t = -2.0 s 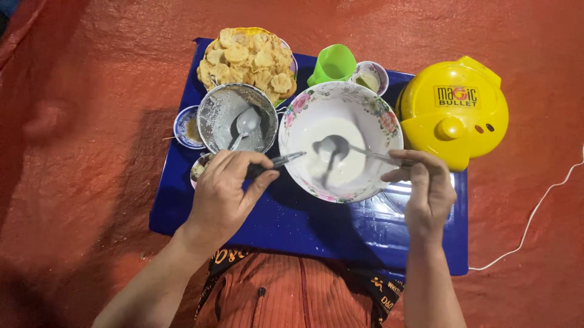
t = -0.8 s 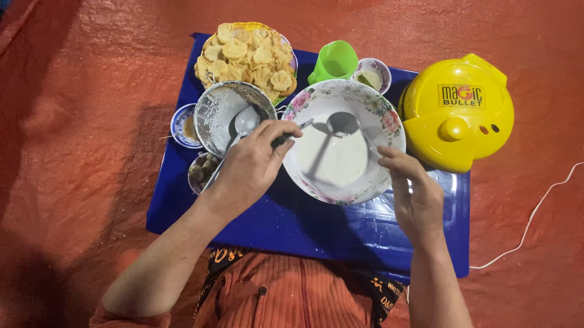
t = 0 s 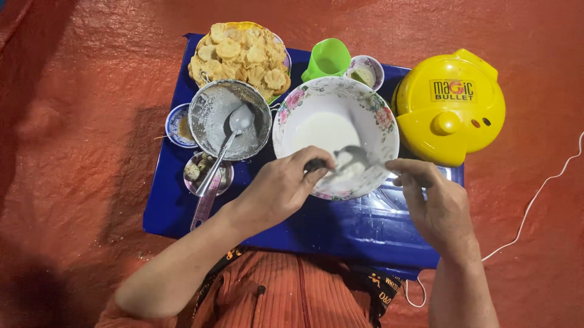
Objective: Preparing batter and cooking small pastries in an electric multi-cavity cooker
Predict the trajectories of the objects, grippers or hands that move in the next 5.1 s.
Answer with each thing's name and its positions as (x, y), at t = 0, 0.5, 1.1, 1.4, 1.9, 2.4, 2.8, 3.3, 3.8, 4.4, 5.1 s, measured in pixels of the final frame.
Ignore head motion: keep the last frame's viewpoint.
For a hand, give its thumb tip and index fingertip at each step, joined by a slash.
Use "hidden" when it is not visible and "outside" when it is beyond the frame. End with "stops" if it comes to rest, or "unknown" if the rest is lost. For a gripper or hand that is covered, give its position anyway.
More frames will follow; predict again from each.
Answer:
metal ladle: (372, 163) (357, 133) (369, 132) (368, 132) (360, 175) (359, 136) (367, 133) (359, 133) (382, 150) (360, 148) (356, 129)
pair of black chopsticks: (319, 164) (265, 141) (288, 146) (298, 137) (285, 170) (287, 152) (277, 142) (272, 146) (300, 162) (254, 167) (268, 145)
left hand: (322, 172)/(331, 165) (265, 147)/(274, 138) (296, 156)/(306, 149) (299, 146)/(305, 137) (287, 177)/(290, 168) (286, 158)/(293, 148) (274, 160)/(278, 153) (269, 161)/(273, 155) (304, 172)/(307, 164) (250, 176)/(253, 166) (260, 166)/(263, 160)
right hand: (403, 173)/(391, 164) (411, 140)/(402, 132) (399, 157)/(390, 147) (390, 163)/(388, 150) (394, 195)/(394, 184) (392, 171)/(394, 162) (378, 156)/(378, 149) (390, 157)/(389, 152) (400, 174)/(397, 167) (411, 160)/(415, 151) (371, 151)/(366, 152)

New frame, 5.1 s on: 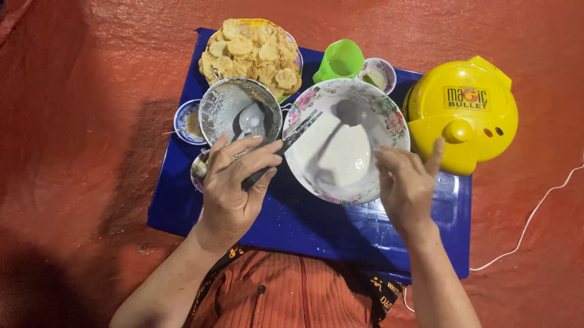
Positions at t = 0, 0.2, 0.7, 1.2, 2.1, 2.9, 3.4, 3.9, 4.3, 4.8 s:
metal ladle: (369, 134) (351, 146) (390, 158) (379, 152) (372, 142) (364, 178) (384, 151) (368, 147) (385, 178) (394, 154)
pair of black chopsticks: (282, 148) (278, 145) (293, 160) (271, 161) (286, 147) (283, 172) (300, 159) (288, 148) (288, 170) (286, 165)
left hand: (273, 168)/(277, 162) (270, 165)/(275, 160) (296, 172)/(297, 164) (267, 171)/(269, 161) (291, 162)/(294, 155) (276, 181)/(281, 173) (298, 171)/(303, 164) (286, 167)/(290, 162) (286, 185)/(287, 176) (279, 172)/(283, 162)
right hand: (382, 156)/(378, 158) (383, 166)/(380, 159) (413, 179)/(405, 175) (441, 168)/(445, 161) (407, 168)/(403, 161) (399, 185)/(402, 177) (397, 186)/(404, 183) (389, 173)/(388, 169) (416, 199)/(421, 190) (438, 184)/(449, 180)

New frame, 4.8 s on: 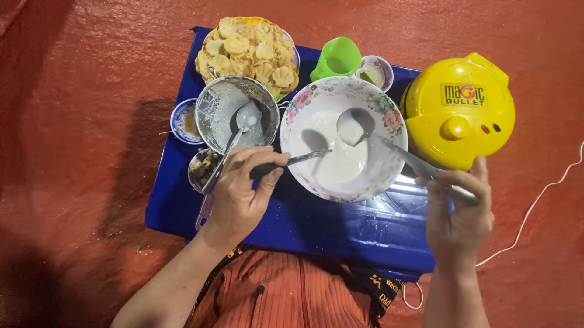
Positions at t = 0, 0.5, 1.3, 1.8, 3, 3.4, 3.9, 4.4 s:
metal ladle: (394, 150) (367, 131) (385, 162) (388, 147) (374, 174) (401, 144) (378, 134) (371, 177)
pair of black chopsticks: (287, 162) (299, 146) (280, 168) (300, 156) (279, 163) (307, 157) (306, 150) (287, 181)
left hand: (279, 169)/(283, 158) (300, 163)/(305, 157) (281, 179)/(286, 172) (300, 180)/(304, 174) (277, 175)/(279, 164) (305, 170)/(307, 157) (308, 170)/(313, 164) (283, 199)/(287, 192)
right hand: (438, 180)/(450, 176) (381, 165)/(374, 165) (422, 196)/(430, 193) (396, 175)/(394, 173) (427, 178)/(434, 173) (440, 209)/(444, 215) (391, 167)/(387, 164) (416, 214)/(422, 210)

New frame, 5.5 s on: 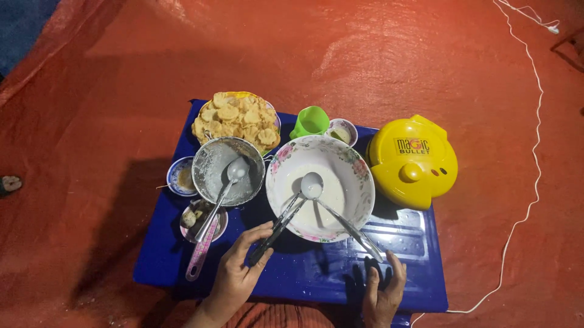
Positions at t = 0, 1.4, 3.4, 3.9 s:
yellow cooker lid: (413, 159) (427, 151) hidden (467, 113)
left hand: (270, 251)/(270, 234) (289, 281)/(287, 282) (281, 278)/(287, 282) (292, 279)/(292, 278)
right hand: (375, 271)/(390, 257) (410, 192)/(412, 178) unknown

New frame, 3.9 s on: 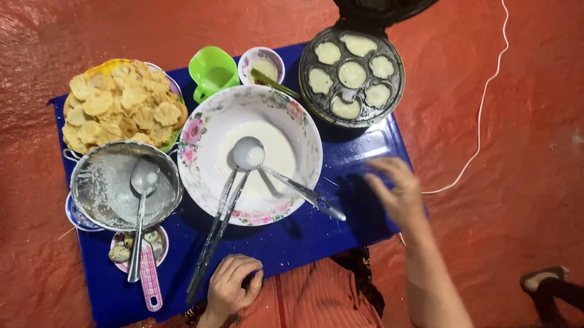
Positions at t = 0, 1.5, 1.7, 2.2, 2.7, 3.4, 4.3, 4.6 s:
thin wooden toothpick: (332, 182) (375, 149) (379, 128) (370, 99) (371, 102) (373, 106) (364, 109) (362, 113)
right hand: (368, 175)/(368, 163) (388, 153)/(389, 139) (395, 126)/(392, 118) (375, 98)/(373, 98) (367, 98)/(372, 108) (379, 97)/(381, 104) (370, 108)/(371, 111) (369, 113)/(368, 115)

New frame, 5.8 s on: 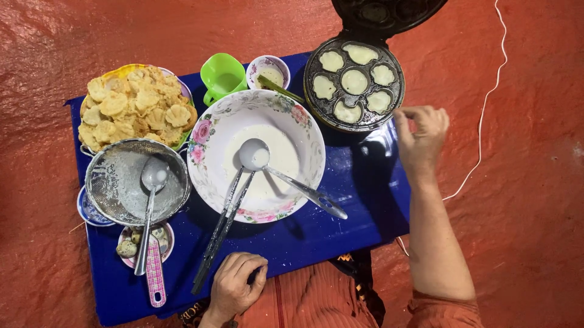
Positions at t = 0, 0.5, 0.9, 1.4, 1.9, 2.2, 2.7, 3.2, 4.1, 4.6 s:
thin wooden toothpick: (387, 114) (398, 100) (397, 101) (394, 103) (389, 100) (393, 99) (404, 105) (396, 74) (399, 70) (397, 69)
right hand: (395, 111)/(397, 115) (405, 96)/(408, 101) (402, 98)/(405, 103) (404, 99)/(402, 104) (399, 97)/(397, 101) (403, 97)/(401, 100) (410, 102)/(411, 111) (405, 64)/(406, 70) (407, 64)/(407, 70) (408, 61)/(405, 64)

